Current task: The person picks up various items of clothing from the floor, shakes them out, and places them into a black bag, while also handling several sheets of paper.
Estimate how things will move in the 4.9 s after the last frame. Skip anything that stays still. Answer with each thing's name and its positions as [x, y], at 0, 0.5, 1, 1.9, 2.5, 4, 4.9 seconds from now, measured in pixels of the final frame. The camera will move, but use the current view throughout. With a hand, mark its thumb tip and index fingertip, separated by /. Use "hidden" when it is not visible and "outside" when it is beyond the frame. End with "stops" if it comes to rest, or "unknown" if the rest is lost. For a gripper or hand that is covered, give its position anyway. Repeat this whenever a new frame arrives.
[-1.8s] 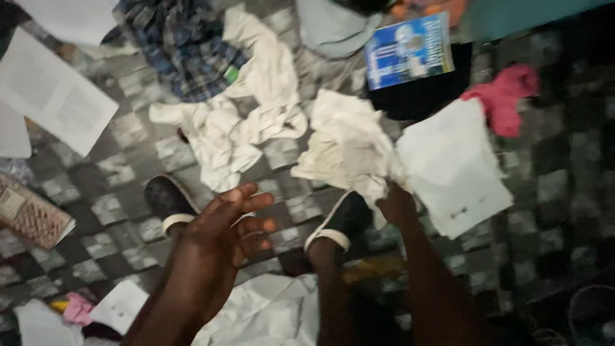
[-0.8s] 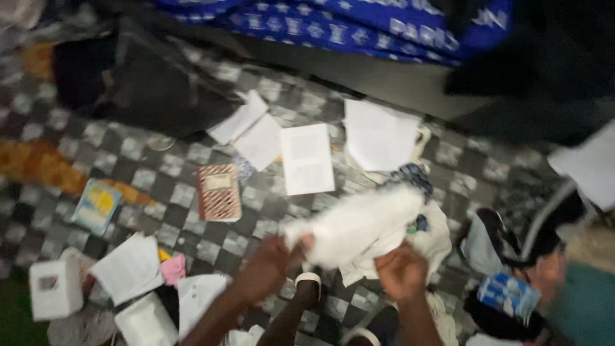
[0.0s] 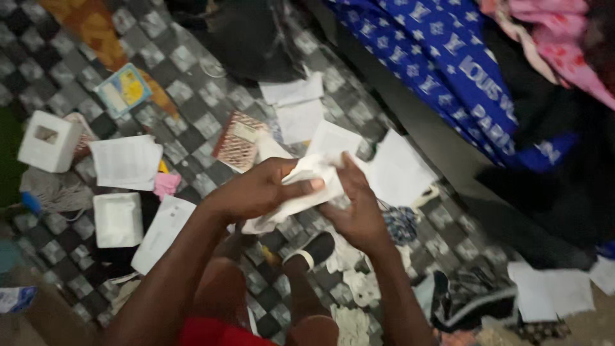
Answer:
white garment: [303, 187] [233, 122] [130, 74] outside [233, 24] hidden hidden
black bag: [240, 38] [240, 38] [240, 38] outside [236, 1] [236, 37] [236, 37]
left hand: [320, 188]/[321, 190] [189, 136]/[199, 121] [105, 68]/[105, 38] [181, 9]/[172, 31] [169, 26]/[169, 32] [319, 253]/[310, 263] [354, 309]/[348, 314]
right hand: [318, 202]/[325, 168] [275, 127]/[276, 135] [149, 81]/[167, 68] outside [218, 30]/[223, 34] [308, 274]/[312, 267] [345, 328]/[349, 321]

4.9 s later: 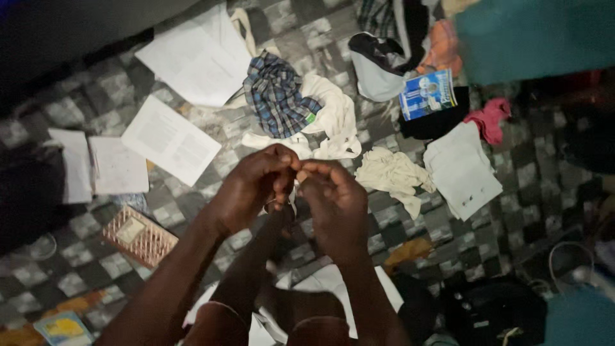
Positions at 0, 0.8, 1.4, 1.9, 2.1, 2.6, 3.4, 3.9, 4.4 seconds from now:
white undershirt: [332, 115] [295, 76] [263, 125] [257, 140] [226, 145] [149, 104] [188, 109] [71, 204] outside
left hand: [282, 157]/[293, 167] [198, 58]/[214, 58] [227, 115]/[240, 118] [245, 141]/[247, 168] [158, 142]/[193, 154] [3, 144]/[81, 115] [161, 182]/[154, 164] [90, 224]/[106, 207] outside
right hand: [303, 180]/[303, 167] [301, 113]/[305, 105] [292, 147]/[285, 124] [267, 159]/[276, 163] [295, 143]/[296, 147] [236, 14]/[227, 16] [268, 69]/[252, 48] [101, 220]/[104, 201] outside/[19, 296]

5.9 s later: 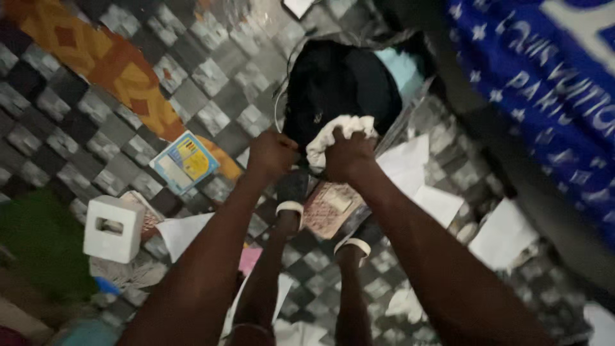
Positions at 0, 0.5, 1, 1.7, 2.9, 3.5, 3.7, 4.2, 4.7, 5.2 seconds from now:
white undershirt: [338, 135] [360, 118] [364, 132] [364, 132] [364, 132] [364, 132] [364, 132] hidden hidden hidden
white tank top: [407, 303] [407, 303] [407, 303] [412, 293] outside [410, 301] [383, 316] [401, 168] [374, 128] [378, 121]
black bag: [351, 96] [357, 101] [330, 79] [330, 79] [330, 79] [330, 79] [330, 79] [330, 79] [363, 94] [317, 64]
left hand: [294, 153]/[291, 149] [295, 143]/[294, 138] [347, 170]/[343, 159] [490, 322]/[489, 314] outside [401, 289]/[384, 267] [424, 313]/[417, 282] [342, 150]/[340, 138] [344, 180]/[347, 175] [353, 168]/[354, 156]
right hand: [336, 161]/[331, 134] [328, 149]/[338, 141] [375, 240]/[379, 230] [418, 301]/[429, 290] outside outside/[422, 340] [425, 338]/[404, 304] [378, 193]/[420, 156] [389, 140]/[399, 126] [387, 120]/[405, 115]

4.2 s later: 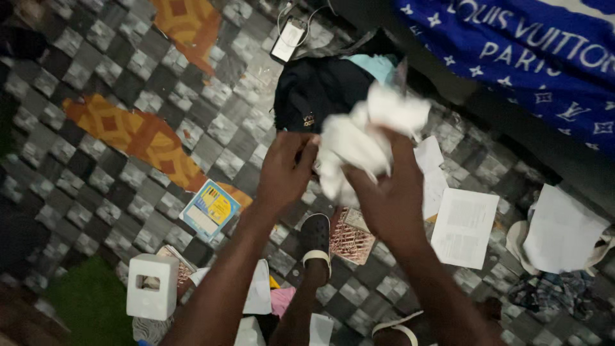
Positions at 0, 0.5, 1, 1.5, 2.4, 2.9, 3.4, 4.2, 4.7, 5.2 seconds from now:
white tank top: [363, 139] [358, 119] [361, 113] [350, 115] stops
blue plaid shorts: [553, 293] [553, 293] [553, 293] [553, 293] [553, 293] [515, 266] [462, 284] [297, 113] [280, 107] [300, 106]
black bag: [332, 91] [352, 99] [303, 88] [275, 96] [275, 96] [275, 96] [275, 96] [346, 106] [356, 101] [335, 97]
left hand: [316, 145]/[314, 136] [340, 176]/[344, 171] [342, 162]/[342, 152] [432, 208]/[426, 189] [515, 253]/[507, 243] [517, 257]/[496, 253] [474, 266]/[451, 265] [297, 156]/[295, 154] [283, 140]/[277, 146] [280, 165]/[274, 160]
right hand: [348, 169]/[374, 122] [379, 129]/[385, 113] [368, 111]/[385, 101] [432, 286]/[431, 274] [482, 266]/[485, 256] [527, 299]/[519, 289] [452, 297]/[459, 280] [313, 137]/[306, 111] [311, 132]/[302, 103] [286, 136]/[288, 127]

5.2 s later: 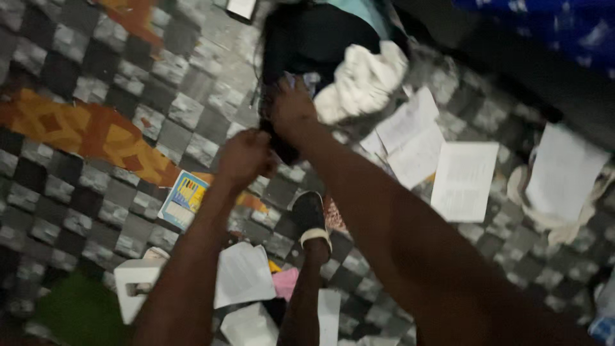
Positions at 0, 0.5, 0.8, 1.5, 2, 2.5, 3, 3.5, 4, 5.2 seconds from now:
blue plaid shorts: [296, 88] [266, 110] stops
bunch of white paper sheets: [565, 173] [565, 173] [565, 173] [565, 173] [565, 173] [520, 158] [522, 161] [391, 135] [450, 200] [450, 200]
cream garment: [548, 219] [548, 219] [548, 219] [548, 219] [548, 219] [548, 219] [548, 219] [527, 172] [519, 226] [590, 313]
black bag: [332, 67] [273, 82] stops
left hand: [278, 162]/[270, 157] [346, 163]/[345, 168] [521, 226]/[505, 230] outside [582, 213]/[562, 210] [523, 140]/[494, 120] [539, 183]/[519, 179] [443, 177]/[427, 173] [515, 207]/[483, 194] [595, 289]/[555, 265]
right hand: [281, 125]/[283, 113] [406, 236]/[406, 219] [525, 307]/[521, 293] outside [604, 249]/[580, 238] [551, 186]/[547, 187] [586, 212]/[584, 208] [515, 201]/[524, 182] [554, 255]/[530, 243] outside/[598, 318]

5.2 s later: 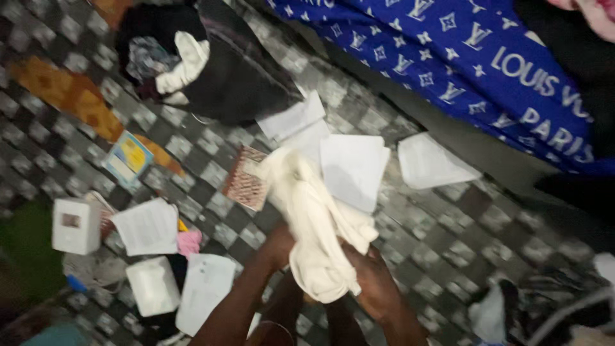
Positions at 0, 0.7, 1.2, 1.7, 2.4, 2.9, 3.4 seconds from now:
cream garment: [315, 226] [370, 227] [274, 98] [156, 53] [183, 42] [113, 16] [122, 20]
black bag: [207, 62] [207, 62] [207, 62] [216, 69] [183, 46] [168, 45] [168, 45]
left hand: [314, 203]/[315, 197] [344, 238]/[359, 232] [170, 113]/[173, 125] [153, 110]/[163, 116] [121, 102]/[127, 106] [166, 80]/[151, 43] [178, 90]/[169, 66]
right hand: [344, 245]/[327, 235] [346, 250]/[354, 227] [232, 110]/[235, 95] [149, 69]/[119, 38] [193, 69]/[197, 55] [155, 62]/[144, 23] [289, 184]/[286, 175]

